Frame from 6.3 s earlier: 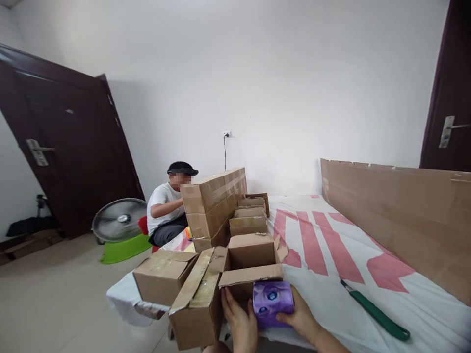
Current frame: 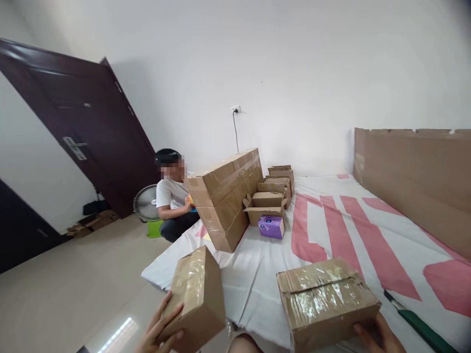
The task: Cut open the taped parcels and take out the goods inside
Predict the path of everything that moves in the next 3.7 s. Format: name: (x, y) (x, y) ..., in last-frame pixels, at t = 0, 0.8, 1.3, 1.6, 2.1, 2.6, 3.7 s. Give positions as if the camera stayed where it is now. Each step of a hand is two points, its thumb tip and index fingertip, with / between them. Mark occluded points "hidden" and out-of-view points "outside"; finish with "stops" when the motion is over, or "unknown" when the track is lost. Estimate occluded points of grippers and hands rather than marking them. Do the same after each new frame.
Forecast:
long taped cardboard box: (197, 297) (232, 280) stops
green utility knife: (418, 324) (415, 320) (417, 295) (323, 281) (351, 281) (352, 282) (421, 327)
left hand: (184, 321)/(186, 304) (297, 299)/(289, 282) (297, 283)/(292, 279) (294, 281)/(291, 277) (293, 281)/(291, 276) (293, 280)/(291, 272) outside/(310, 352)

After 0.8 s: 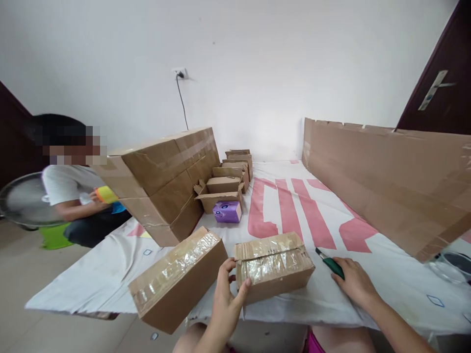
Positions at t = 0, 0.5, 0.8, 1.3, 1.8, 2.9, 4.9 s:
small taped cardboard box: (273, 266) (272, 265) (267, 268) (271, 268) (270, 269) (266, 276) (272, 263)
green utility knife: (331, 264) (333, 248) (268, 256) (291, 250) (293, 250) (332, 269) (354, 281)
pink and teal wet wipes pack: hidden hidden hidden hidden hidden (270, 264) (262, 252)
left hand: (247, 277)/(240, 263) (247, 263)/(243, 260) (244, 262)/(243, 259) (244, 262)/(243, 258) (243, 261)/(243, 254) (255, 324)/(256, 319) (249, 297)/(240, 244)
right hand: (334, 269)/(331, 258) (332, 250)/(325, 239) (285, 258)/(272, 252) (302, 253)/(296, 254) (305, 253)/(300, 252) (331, 264)/(329, 258) (277, 266)/(262, 240)

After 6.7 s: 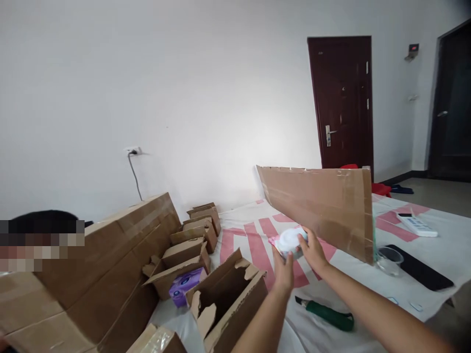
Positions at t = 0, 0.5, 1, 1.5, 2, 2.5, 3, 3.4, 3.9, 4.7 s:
small taped cardboard box: (230, 304) (230, 304) (228, 298) (234, 298) (220, 298) (210, 301) (200, 305) (202, 305) (204, 303) (215, 298)
green utility knife: (326, 313) (326, 313) (326, 313) (326, 313) (326, 313) (326, 313) hidden hidden hidden (290, 303)
pink and teal wet wipes pack: (289, 241) (266, 346) outside stops
right hand: (300, 233)/(300, 227) (282, 345)/(280, 313) (273, 309)/(270, 285) (266, 305)/(265, 289) (264, 279)/(266, 276) (262, 280)/(263, 264) (233, 306)/(225, 304) (228, 296)/(222, 300) (221, 307)/(223, 310) (297, 315)/(285, 295)

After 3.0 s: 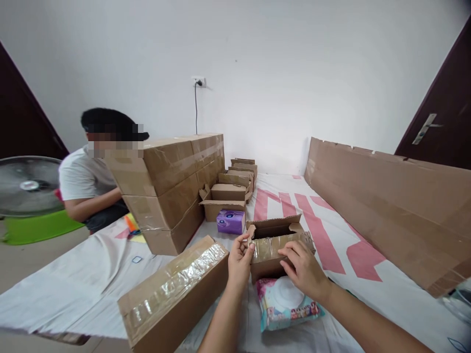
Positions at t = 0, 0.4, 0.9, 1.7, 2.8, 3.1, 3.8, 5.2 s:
small taped cardboard box: (278, 248) (276, 248) (278, 248) (282, 247) (282, 248) (281, 248) (285, 247) (299, 247)
green utility knife: hidden hidden hidden (335, 283) (281, 277) (297, 261) (264, 240) (301, 224)
left hand: (253, 243)/(249, 236) (254, 244)/(248, 239) (256, 246)/(259, 238) (258, 247)/(260, 234) (259, 247)/(264, 235) (260, 248)/(263, 235) (261, 250)/(268, 245) (272, 254)/(287, 241)
right hand: (285, 259)/(278, 254) (281, 249)/(274, 249) (272, 254)/(272, 257) (342, 297)/(333, 275) (289, 291)/(279, 268) (294, 269)/(298, 248) (277, 255)/(269, 239) (297, 233)/(298, 225)

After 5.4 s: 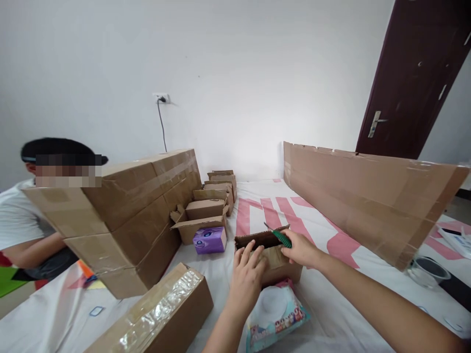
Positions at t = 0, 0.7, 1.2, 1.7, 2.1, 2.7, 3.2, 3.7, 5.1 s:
small taped cardboard box: (269, 257) (266, 258) (263, 263) (259, 259) (263, 260) (254, 251) (251, 245) (246, 242) (245, 244)
green utility knife: (280, 236) (282, 253) (281, 258) (270, 272) (262, 265) (257, 262) (254, 264) (267, 272) (335, 298)
left hand: (260, 264)/(268, 260) (256, 261)/(260, 265) (245, 252)/(248, 254) (244, 247)/(245, 250) (242, 241)/(244, 246) (238, 238)/(241, 244) (237, 240)/(238, 246) (239, 248)/(243, 253) unknown
right hand: (282, 252)/(277, 239) (286, 265)/(279, 250) (286, 272)/(276, 252) (276, 283)/(267, 263) (266, 274)/(260, 258) (262, 272)/(258, 254) (257, 273)/(255, 255) (256, 258)/(254, 255) (405, 327)/(411, 338)

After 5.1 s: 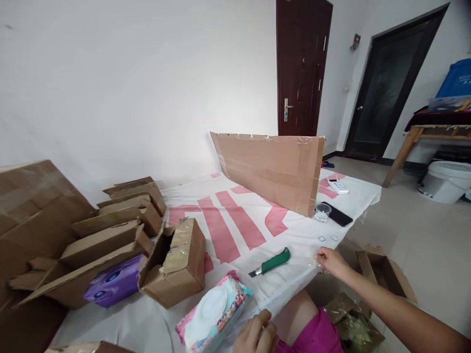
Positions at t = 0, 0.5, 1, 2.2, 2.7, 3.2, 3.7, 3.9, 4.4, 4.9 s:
small taped cardboard box: (175, 263) (178, 264) (187, 259) (202, 277) (201, 277) (199, 277) (201, 277) (200, 277) (196, 277) (188, 274)
green utility knife: (271, 263) (271, 263) hidden (248, 251) (224, 248) (223, 242) (216, 255) (217, 257) (216, 258) (209, 254)
scrap of clear tape: (316, 263) hidden hidden hidden (297, 275) (297, 275) (297, 275) (297, 275) (297, 275) hidden

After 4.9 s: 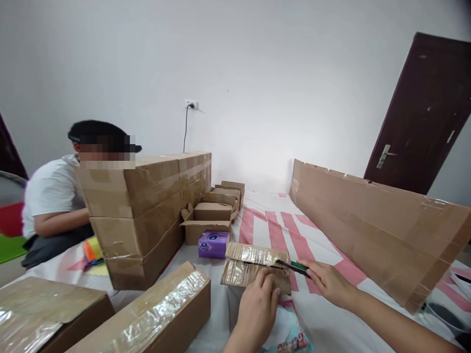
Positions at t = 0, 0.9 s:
small taped cardboard box: (256, 271) (240, 269)
green utility knife: (296, 267) (280, 269)
left hand: (274, 288)/(278, 279) (262, 265)/(260, 276)
right hand: (307, 270)/(295, 262) (292, 274)/(279, 265)

